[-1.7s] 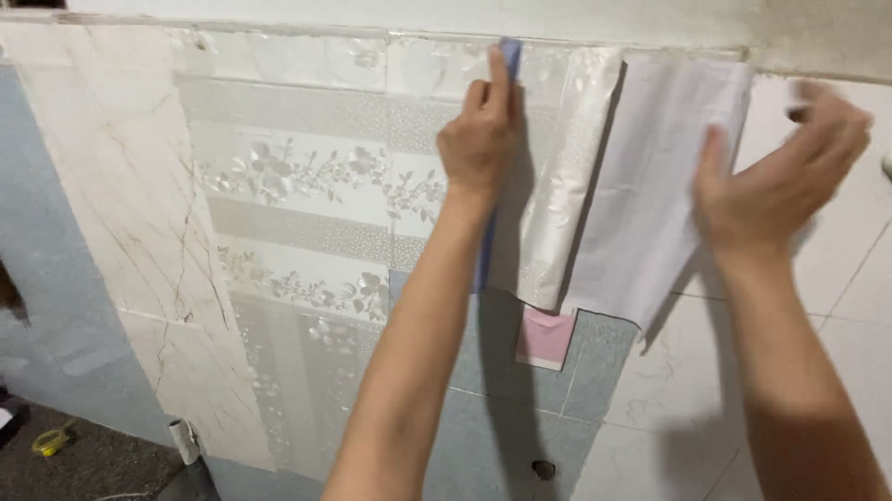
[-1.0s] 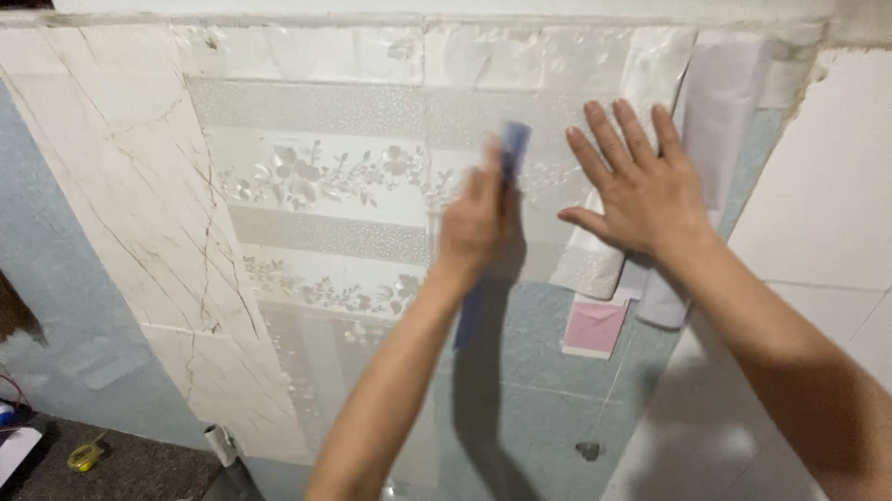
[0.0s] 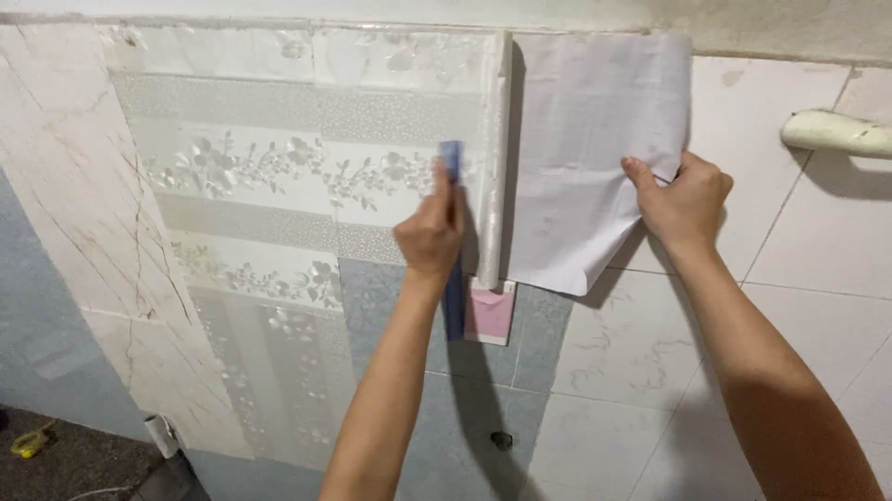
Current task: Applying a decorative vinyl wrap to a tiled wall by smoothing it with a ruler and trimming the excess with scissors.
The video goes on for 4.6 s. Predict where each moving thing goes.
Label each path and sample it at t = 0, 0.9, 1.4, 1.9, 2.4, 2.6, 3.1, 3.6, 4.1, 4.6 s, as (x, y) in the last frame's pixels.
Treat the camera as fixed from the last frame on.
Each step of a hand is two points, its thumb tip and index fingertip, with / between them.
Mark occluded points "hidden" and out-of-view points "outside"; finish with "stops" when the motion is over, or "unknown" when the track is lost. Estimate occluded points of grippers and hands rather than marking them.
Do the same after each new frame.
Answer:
blue plastic ruler: (453, 239) (465, 170) (465, 169) (474, 241) (462, 214) (524, 178) (573, 141) (497, 153) (508, 150) (517, 140)
white backing paper: (592, 156) (608, 176) (625, 174) (631, 176) (631, 173) (631, 175) (622, 195) (623, 171) (630, 170) (605, 164)
left hand: (459, 188)/(442, 163) (465, 99)/(453, 56) (465, 100)/(453, 60) (493, 185)/(481, 151) (474, 167)/(455, 136) (557, 125)/(540, 92) (555, 210)/(540, 165) (497, 237)/(482, 243) (501, 234)/(487, 239) (499, 241)/(496, 238)
right hand: (627, 160)/(653, 183) (661, 139)/(679, 154) (682, 130)/(699, 157) (687, 136)/(740, 169) (683, 134)/(714, 161) (646, 144)/(759, 104) (590, 127)/(570, 153) (634, 156)/(713, 112) (683, 149)/(708, 172) (490, 142)/(526, 123)

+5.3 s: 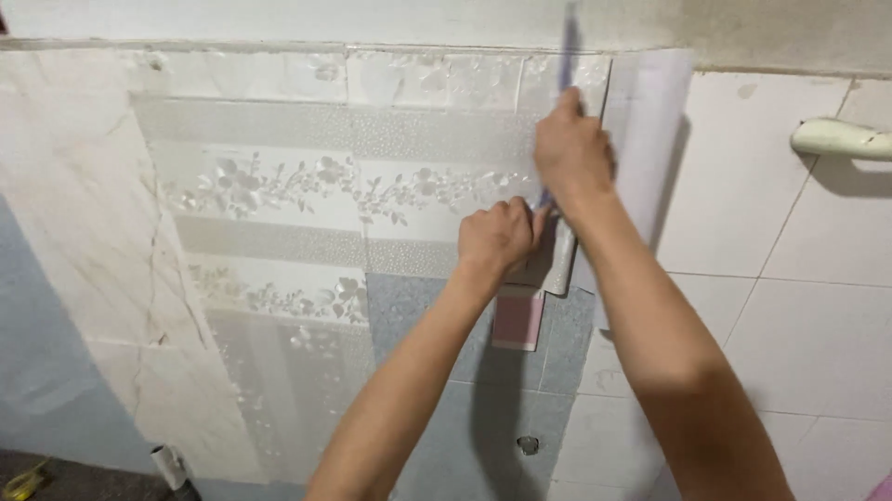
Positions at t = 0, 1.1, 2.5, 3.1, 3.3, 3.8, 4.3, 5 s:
blue plastic ruler: (557, 139) (419, 156) (418, 107) (380, 85) (336, 113) (297, 118) (287, 99) (356, 123)
left hand: (548, 209)/(514, 219) (492, 173)/(498, 121) (364, 118)/(374, 104) (333, 93)/(344, 80) (299, 134)/(311, 112) (262, 131)/(289, 118) (300, 113)/(317, 88) (346, 139)/(347, 100)
right hand: (567, 125)/(568, 106) (505, 171)/(510, 141) (505, 116)/(499, 94) (466, 94)/(460, 80) (400, 129)/(390, 120) (359, 137)/(351, 129) (343, 93)/(326, 86) (482, 230)/(484, 183)

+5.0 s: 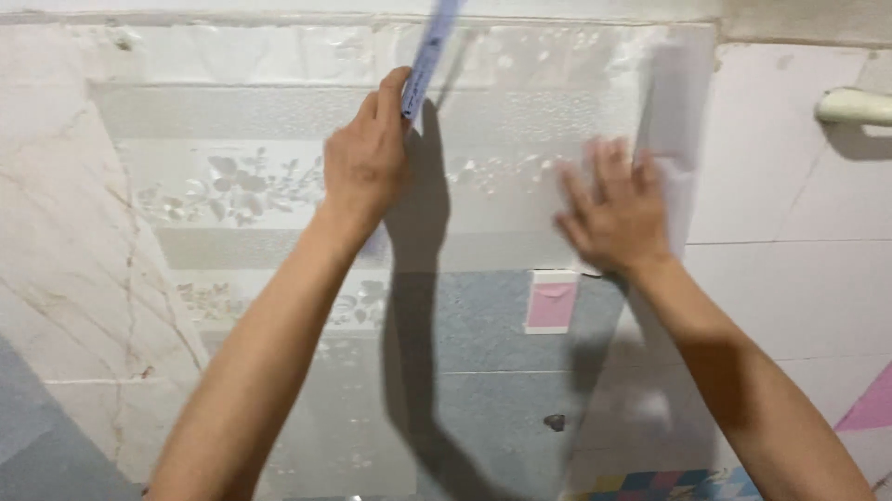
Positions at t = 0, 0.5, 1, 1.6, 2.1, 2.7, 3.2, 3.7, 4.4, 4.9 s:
blue plastic ruler: (413, 100) (588, 145) (623, 147) (589, 138) (592, 135) (621, 144) (608, 148) (625, 126) (616, 144) (639, 148)
white backing paper: (672, 146) (693, 144) (663, 147) (672, 154) (689, 155) (701, 157) (717, 163) (717, 159) (718, 169) (722, 157)
left hand: (401, 121)/(402, 72) (585, 153)/(593, 98) (619, 144)/(619, 94) (589, 135)/(582, 88) (595, 130)/(580, 83) (625, 143)/(616, 95) (606, 154)/(601, 100) (630, 125)/(623, 69) (621, 149)/(616, 91) (637, 151)/(637, 103)
right hand: (553, 216)/(560, 163) (683, 147)/(757, 85) (723, 138)/(738, 144) (749, 143)/(762, 159) (762, 143)/(779, 158) (779, 143)/(792, 152) (676, 158)/(670, 118) (660, 173)/(659, 119) (656, 181)/(659, 109) (625, 264)/(641, 252)

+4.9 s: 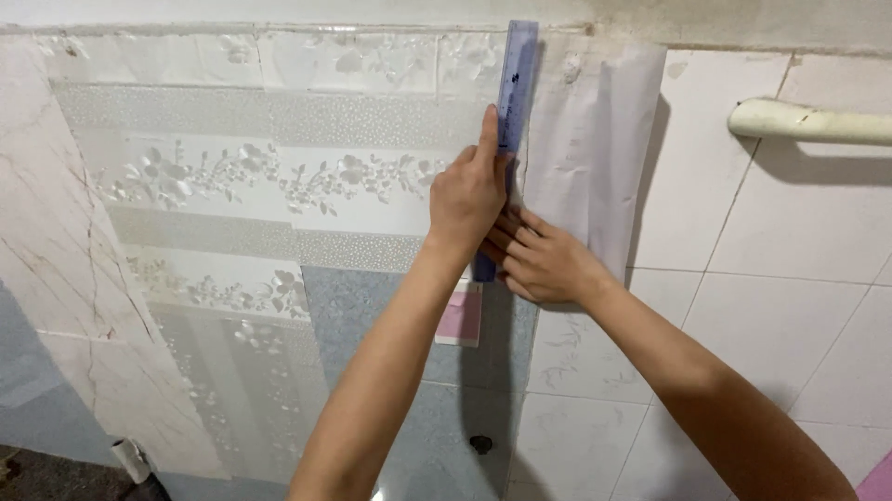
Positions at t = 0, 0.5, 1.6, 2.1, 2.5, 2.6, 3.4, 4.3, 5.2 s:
blue plastic ruler: (503, 153) (479, 147) (508, 147) (502, 114) (550, 116) (543, 90) (420, 134) (396, 114) (452, 145)
white backing paper: (588, 167) (621, 160) hidden hidden hidden (854, 155) (387, 242) (361, 232) (405, 251)
floral vinyl sheet: (404, 159) (404, 159) (404, 159) (404, 159) (404, 159) (404, 159) (404, 159) (381, 153) (394, 161)
left hand: (506, 157)/(491, 106) (483, 194)/(466, 147) (509, 185)/(495, 118) (494, 157)/(490, 90) (510, 147)/(534, 91) (512, 135)/(540, 80) (406, 202)/(407, 158) (397, 176)/(393, 149) (453, 142)/(451, 157)
right hand: (499, 273)/(519, 263) (561, 221)/(590, 169) unknown

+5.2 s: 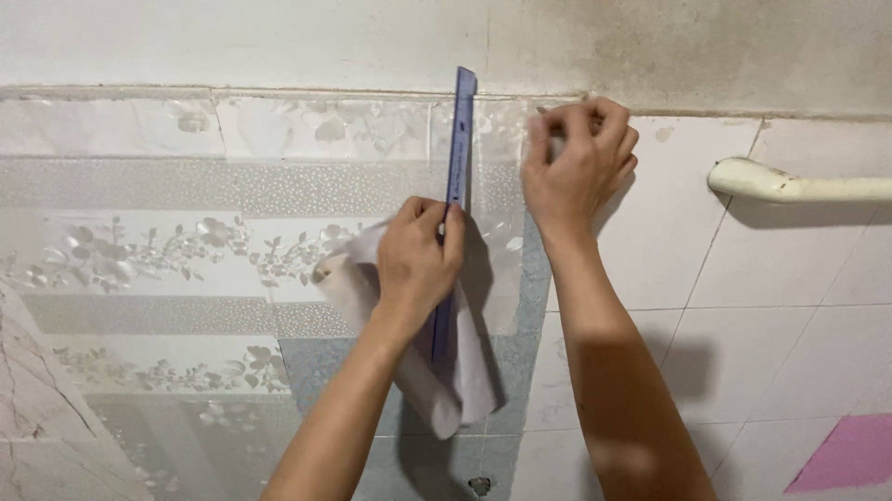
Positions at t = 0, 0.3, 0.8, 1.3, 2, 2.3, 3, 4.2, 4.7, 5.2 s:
blue plastic ruler: (454, 212) (473, 208) (509, 199) (511, 211) (437, 163) (411, 141) (440, 352) (495, 198) (496, 202) (407, 215)
left hand: (457, 211)/(453, 223) (479, 203)/(453, 151) (513, 188)/(473, 124) (510, 210)/(497, 139) (430, 170)/(441, 126) (423, 119)/(471, 105) (474, 386)/(488, 379) (501, 253)/(510, 210) (482, 219)/(508, 173) (398, 208)/(442, 176)
right hand: (532, 121)/(550, 129) (505, 120)/(549, 102) (513, 114)/(551, 96) (546, 174)/(553, 140) (498, 332)/(496, 278) (516, 421)/(494, 377) (483, 234)/(492, 178) (514, 146)/(524, 114) (538, 138)/(532, 116) (521, 140)/(525, 120)

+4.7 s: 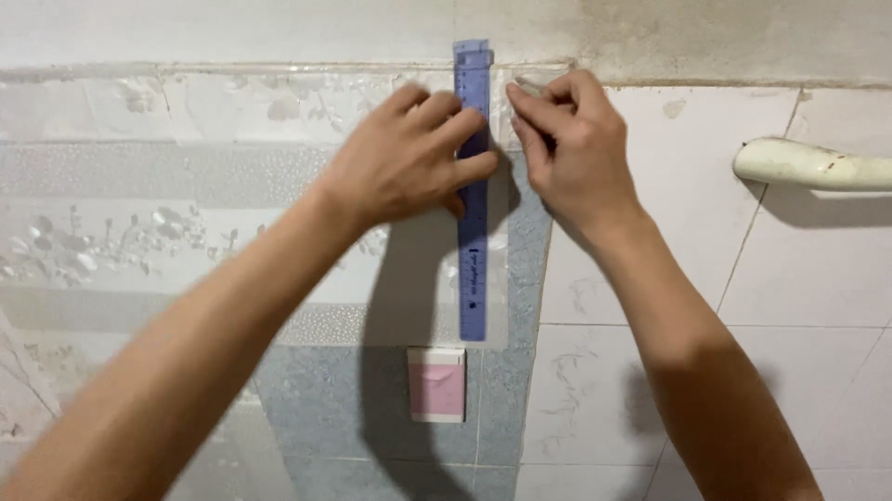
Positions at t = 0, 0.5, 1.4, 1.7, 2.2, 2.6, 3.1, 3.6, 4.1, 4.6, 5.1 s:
blue plastic ruler: (474, 192) (362, 201) (398, 188) (460, 164) (480, 154) (478, 151) (478, 154) stops
floral vinyl sheet: (348, 216) (348, 216) (330, 216) (325, 210) (338, 208) stops
left hand: (460, 213)/(485, 156) (349, 193)/(403, 157) (410, 230)/(384, 159) (466, 237)/(457, 162) (485, 231)/(494, 126) (496, 221)/(481, 104) (499, 231)/(486, 95) (496, 230)/(490, 98) (491, 232)/(486, 100) stops
right hand: (518, 114)/(509, 86) (501, 119)/(504, 95) (480, 99)/(512, 83) (484, 98)/(508, 81) (512, 86)/(504, 66) (517, 76)/(520, 49) (512, 79)/(520, 44) (503, 79)/(517, 69) (502, 88)/(521, 90) (513, 83)/(510, 74) (504, 81)/(510, 114)

